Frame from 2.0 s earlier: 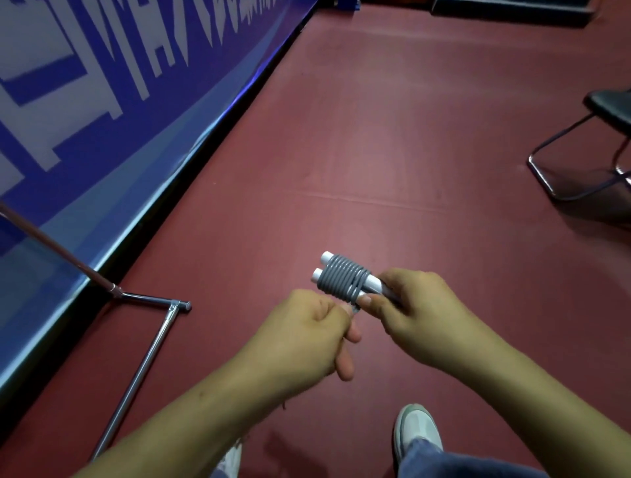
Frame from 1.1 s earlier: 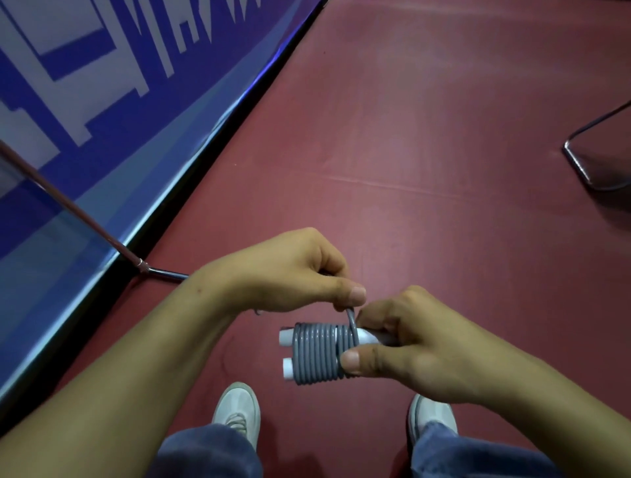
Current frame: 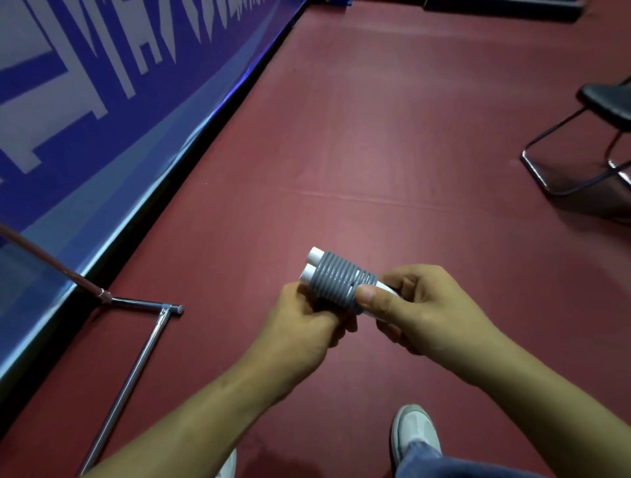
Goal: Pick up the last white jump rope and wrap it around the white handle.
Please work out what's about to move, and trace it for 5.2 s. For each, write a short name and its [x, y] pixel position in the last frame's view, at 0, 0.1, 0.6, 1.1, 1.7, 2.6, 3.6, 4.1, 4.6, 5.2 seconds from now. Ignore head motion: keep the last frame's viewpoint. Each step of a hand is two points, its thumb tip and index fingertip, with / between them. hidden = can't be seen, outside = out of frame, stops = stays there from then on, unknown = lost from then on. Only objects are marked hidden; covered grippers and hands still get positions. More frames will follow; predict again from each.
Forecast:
white-handled jump rope with gray cord: [357, 288] [357, 286] [354, 280] [356, 357] [337, 379] [348, 280] [344, 305] [334, 308] [333, 292] [335, 287]
left hand: [347, 305]/[359, 311] [357, 309]/[369, 316] [353, 287]/[349, 316] [355, 349]/[334, 370] [313, 367]/[315, 368] [336, 281]/[333, 280] [340, 309]/[340, 291] [333, 314]/[336, 287] [322, 294]/[332, 271] [328, 290]/[352, 257]
right hand: [355, 290]/[379, 322] [352, 287]/[376, 316] [364, 283]/[369, 312] [350, 412]/[333, 273] [333, 394]/[343, 389] [349, 266]/[339, 291] [330, 266]/[315, 328] [316, 284]/[311, 323] [318, 305]/[287, 325] [349, 243]/[305, 249]

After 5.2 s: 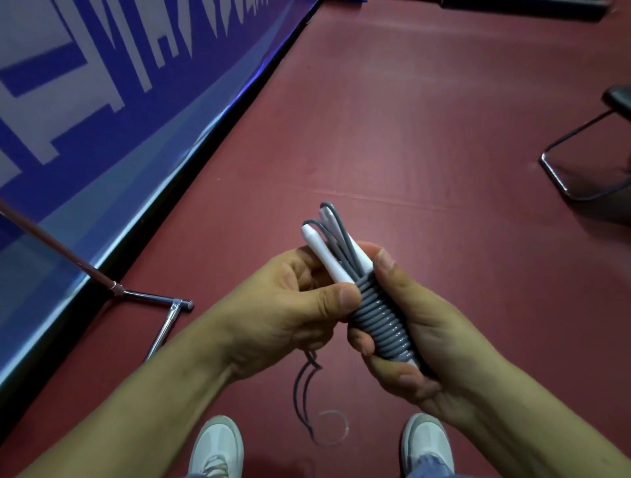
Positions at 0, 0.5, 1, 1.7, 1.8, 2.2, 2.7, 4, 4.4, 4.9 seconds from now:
white-handled jump rope with gray cord: [367, 296] [363, 303] [357, 289] [353, 293] [355, 294] [358, 278] [359, 290] [355, 297] [358, 296] [372, 310]
left hand: [362, 298]/[384, 263] [364, 298]/[369, 287] [351, 280]/[354, 277] [340, 282]/[348, 278] [343, 283]/[352, 277] [349, 275]/[357, 261] [351, 285]/[359, 280] [353, 273]/[352, 273] [356, 280]/[345, 277] [357, 296]/[384, 263]
right hand: [384, 249]/[335, 253] [364, 258]/[318, 324] [326, 322]/[338, 326] [333, 322]/[345, 299] [327, 344]/[344, 301] [334, 316]/[367, 246] [330, 323]/[357, 282] [351, 256]/[321, 323] [330, 328]/[325, 324] [349, 338]/[322, 356]

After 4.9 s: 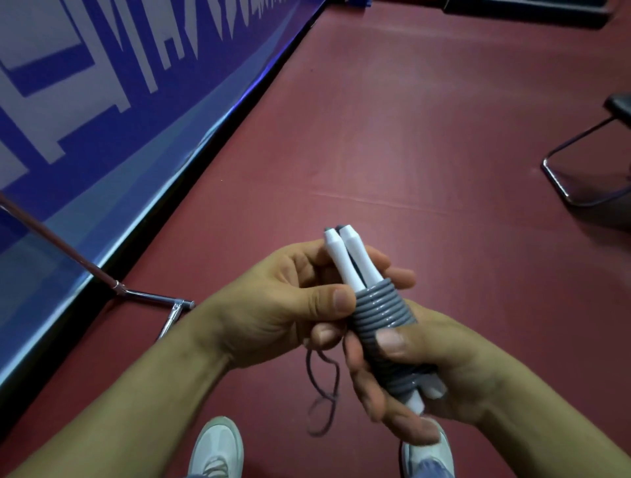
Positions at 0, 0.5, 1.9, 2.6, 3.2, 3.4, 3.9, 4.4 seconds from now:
white-handled jump rope with gray cord: [381, 313] [355, 295] [354, 299] [364, 305] [359, 293] [342, 292] [358, 291] [370, 321]
left hand: [366, 299]/[391, 267] [345, 282]/[345, 277] [348, 276]/[345, 279] [349, 271]/[362, 268] [347, 264]/[353, 259] [327, 259]/[329, 267] [336, 257]/[344, 255] [359, 293]/[360, 291]
right hand: [358, 341]/[331, 357] [323, 331]/[328, 300] [335, 327]/[327, 325] [355, 307]/[330, 340] [345, 342]/[334, 321] [313, 326]/[307, 324] [324, 311]/[345, 316] [361, 251]/[338, 327]

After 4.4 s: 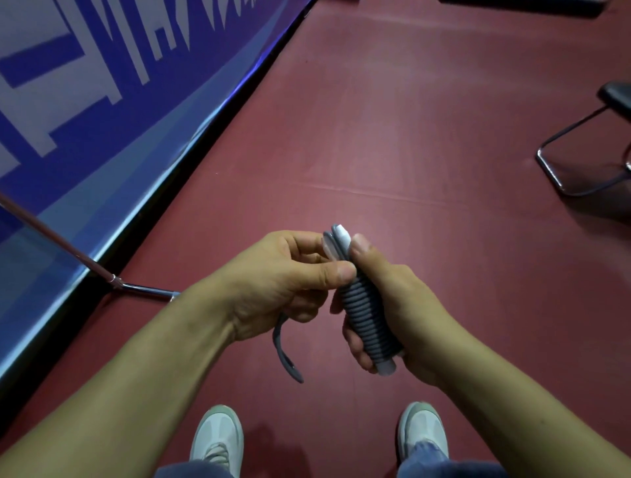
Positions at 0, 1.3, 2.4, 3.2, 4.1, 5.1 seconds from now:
white-handled jump rope with gray cord: [363, 302] [353, 296] [361, 290] [375, 309] [365, 298] [366, 303]
left hand: [351, 275]/[353, 274] [338, 267]/[338, 262] [335, 260]/[327, 255] [358, 274]/[382, 261] [341, 253]/[352, 252] [346, 256]/[357, 246]
right hand: [354, 234]/[332, 309] [339, 242]/[324, 296] [351, 228]/[334, 293] [355, 293]/[340, 336] [357, 226]/[331, 317] [354, 243]/[340, 307]

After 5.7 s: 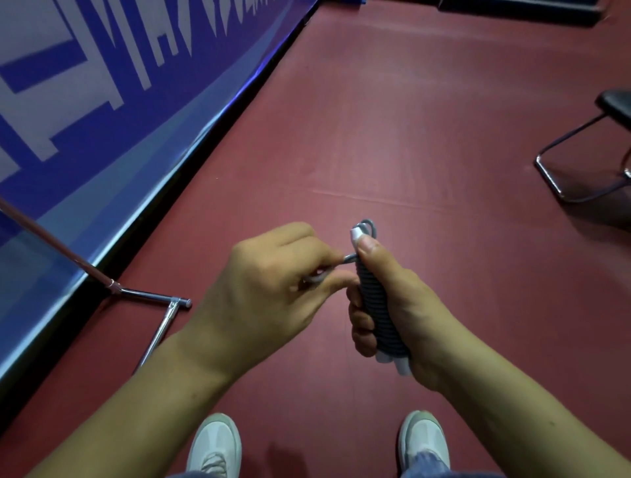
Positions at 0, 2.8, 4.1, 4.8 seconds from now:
white-handled jump rope with gray cord: [378, 301] [376, 307] [390, 321] [378, 336]
left hand: [354, 265]/[335, 262] [338, 240]/[347, 246] [360, 272]/[368, 241] [350, 270]/[345, 269]
right hand: [354, 234]/[362, 298] [363, 239]/[340, 288] [391, 261]/[350, 311] [354, 264]/[356, 345]

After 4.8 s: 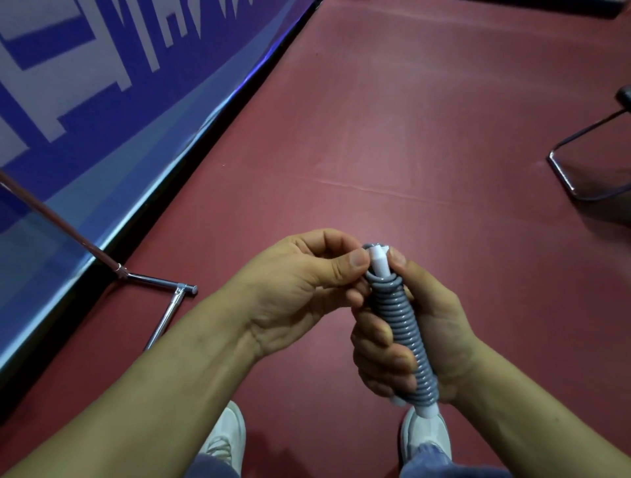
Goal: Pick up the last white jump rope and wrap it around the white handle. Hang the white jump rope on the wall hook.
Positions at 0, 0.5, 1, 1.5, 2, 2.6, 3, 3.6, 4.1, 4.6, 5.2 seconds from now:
white-handled jump rope with gray cord: [400, 328] [395, 316] [395, 319] [391, 321] [388, 323] [413, 322] [417, 322] [410, 319] [412, 314] [391, 317] hidden
left hand: [373, 260]/[367, 258] [386, 234]/[373, 239] [383, 261]/[393, 248] [369, 246]/[372, 239] [360, 244]/[369, 240] [369, 264]/[374, 247] [376, 262]/[366, 265] [349, 274]/[357, 276] [360, 271]/[355, 281] [342, 267]/[331, 286] unknown
right hand: [376, 254]/[374, 337] [389, 232]/[362, 311] [391, 242]/[360, 324] [378, 239]/[353, 318] [379, 240]/[356, 301] [391, 235]/[394, 332] [392, 229]/[389, 335] [386, 258]/[389, 329] [380, 246]/[391, 318] [353, 262]/[376, 323] unknown

